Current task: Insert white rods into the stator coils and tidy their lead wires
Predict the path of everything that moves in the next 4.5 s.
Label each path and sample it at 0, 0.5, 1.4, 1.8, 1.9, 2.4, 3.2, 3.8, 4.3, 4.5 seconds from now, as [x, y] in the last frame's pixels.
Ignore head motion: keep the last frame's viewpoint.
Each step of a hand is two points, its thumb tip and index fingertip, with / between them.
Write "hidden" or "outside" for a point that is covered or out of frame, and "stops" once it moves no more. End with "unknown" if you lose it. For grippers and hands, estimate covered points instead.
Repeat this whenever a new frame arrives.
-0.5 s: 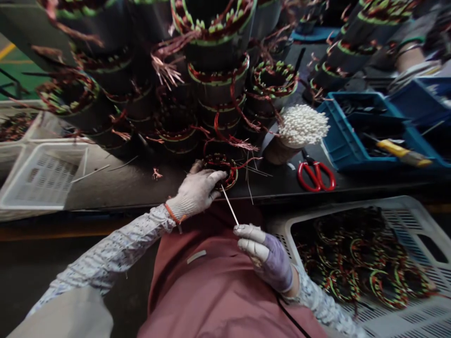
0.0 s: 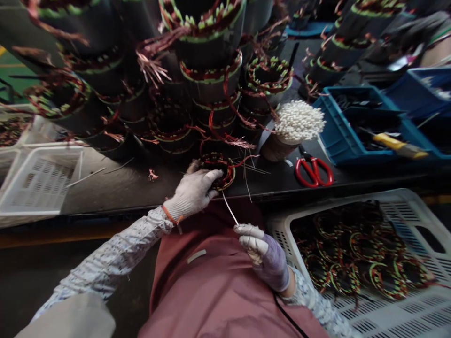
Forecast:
thin white plastic rod: [230, 208] [230, 208] [226, 189] [227, 186] [224, 189] [225, 190] [248, 183] [269, 176] stops
left hand: [216, 191]/[222, 173] [215, 191]/[221, 173] [219, 184]/[224, 186] [219, 184]/[223, 186] [218, 183]/[223, 179] [218, 184]/[225, 185] [207, 184]/[221, 177] [204, 182]/[216, 181] [204, 195]/[218, 192] [201, 195]/[216, 191]
right hand: [250, 247]/[241, 243] [248, 245]/[240, 242] [224, 190]/[224, 194] [223, 187]/[224, 190] [223, 190]/[223, 192] [221, 186]/[223, 188] [281, 141]/[273, 148] [290, 143]/[297, 136] [369, 109]/[348, 109] [371, 115]/[332, 116]

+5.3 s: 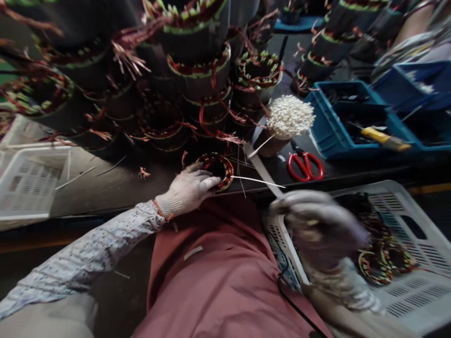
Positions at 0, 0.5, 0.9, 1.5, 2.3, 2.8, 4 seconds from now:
thin white plastic rod: [265, 175] [223, 222] [220, 186] [242, 204] [229, 201] [222, 188] [219, 190]
thin white plastic rod: [261, 146] [224, 189] [218, 162] [148, 172] stops
left hand: [214, 193]/[221, 180] [216, 190]/[225, 176] [207, 166]/[213, 164] unknown
right hand: [296, 202]/[291, 201] [249, 247]/[245, 245] [247, 222]/[244, 219] [265, 237]/[263, 234] [242, 230]/[240, 226] [225, 197]/[225, 195] [217, 192]/[218, 196]

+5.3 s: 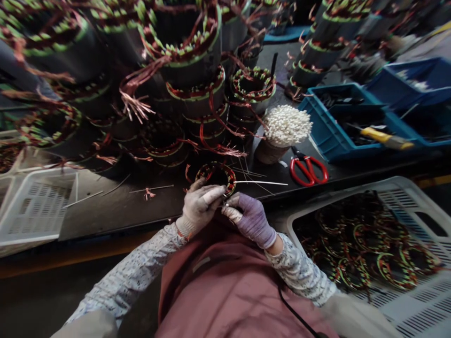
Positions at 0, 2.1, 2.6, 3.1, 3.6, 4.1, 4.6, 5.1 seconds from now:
copper-wound stator with green insulation: [216, 180] hidden [223, 179] [225, 179] [226, 176] stops
thin white plastic rod: [226, 204] hidden [272, 183] stops
thin white plastic rod: [152, 189] [118, 186] [234, 203] [233, 197] [243, 206] [240, 213] [234, 202] [231, 188]
right hand: [223, 206]/[225, 209] [156, 202]/[158, 200] [235, 213]/[241, 220] [239, 208]/[232, 205] [257, 246]/[252, 242] [255, 245]/[251, 243] [241, 223]/[236, 221] [231, 204]/[229, 206]

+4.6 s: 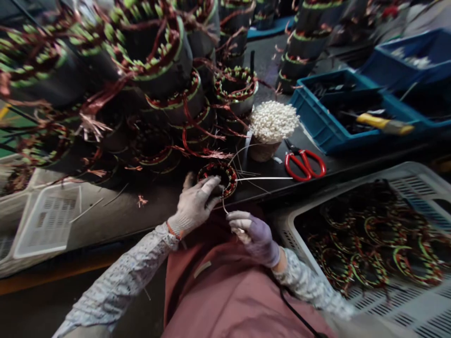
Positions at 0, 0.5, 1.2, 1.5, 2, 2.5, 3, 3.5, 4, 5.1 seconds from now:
copper-wound stator with green insulation: [217, 180] [216, 178] [215, 179] [214, 178] [214, 179] [215, 181] [204, 195] [205, 194] [205, 195] [199, 195]
red-handled scissors: [302, 161] [302, 161] [302, 161] [302, 161] [302, 161] [302, 161] [300, 209] [257, 219] [259, 226] [253, 202]
thin white plastic rod: [224, 203] [221, 189] [224, 203] [226, 202] [215, 205] [224, 239] [224, 239] [224, 239] [224, 239] hidden
left hand: [218, 195]/[220, 177] [219, 195]/[220, 176] [216, 195]/[223, 197] [216, 195]/[223, 193] [216, 198]/[224, 192] [211, 205]/[215, 184] [210, 216]/[210, 207] [211, 214]/[210, 209] [210, 214]/[209, 210] [210, 216]/[219, 191]
right hand: [231, 223]/[225, 222] [222, 205]/[220, 207] [220, 204]/[223, 213] [219, 197]/[224, 200] [233, 211]/[235, 224] unknown

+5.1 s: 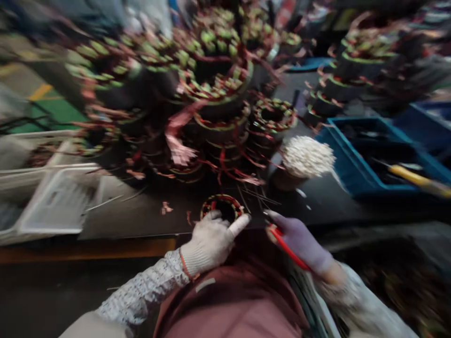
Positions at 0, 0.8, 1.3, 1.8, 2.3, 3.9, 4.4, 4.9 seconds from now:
copper-wound stator with green insulation: [222, 214] [77, 123] [84, 135] stops
copper-wound stator with green insulation: [187, 164] [187, 164] [191, 169] [233, 216] [232, 208] [235, 204] stops
red-handled scissors: [276, 235] [274, 219] [272, 210] [283, 214] stops
thin white plastic rod: hidden hidden hidden hidden hidden [266, 225] [241, 237] [242, 226]
left hand: [231, 240]/[245, 216] [98, 138]/[82, 107] [196, 180]/[190, 170] [233, 241]/[232, 236] [228, 230]/[233, 214] [235, 227]/[240, 211] [235, 223]/[239, 205] [241, 220]/[244, 215]

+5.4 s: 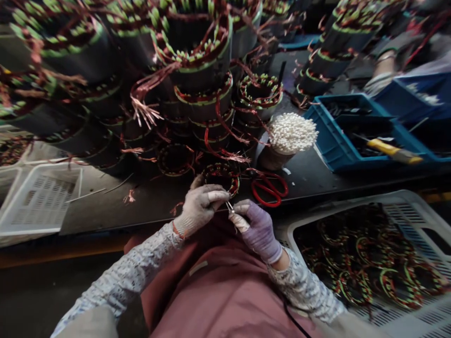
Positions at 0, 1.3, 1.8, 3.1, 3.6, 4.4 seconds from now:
thin white plastic rod: [230, 207] [229, 202] [247, 182] [267, 180] stops
thin white plastic rod: hidden hidden hidden hidden [238, 221] [232, 207]
left hand: [225, 199]/[229, 199] [225, 198]/[229, 193] [205, 197]/[218, 190] [222, 205]/[227, 197] [226, 203]/[230, 190] [227, 200]/[234, 199]
right hand: [230, 208]/[230, 211] [231, 216]/[232, 218] [273, 155]/[264, 162] [315, 136]/[303, 120] [256, 263]/[245, 260] [228, 210]/[230, 212]

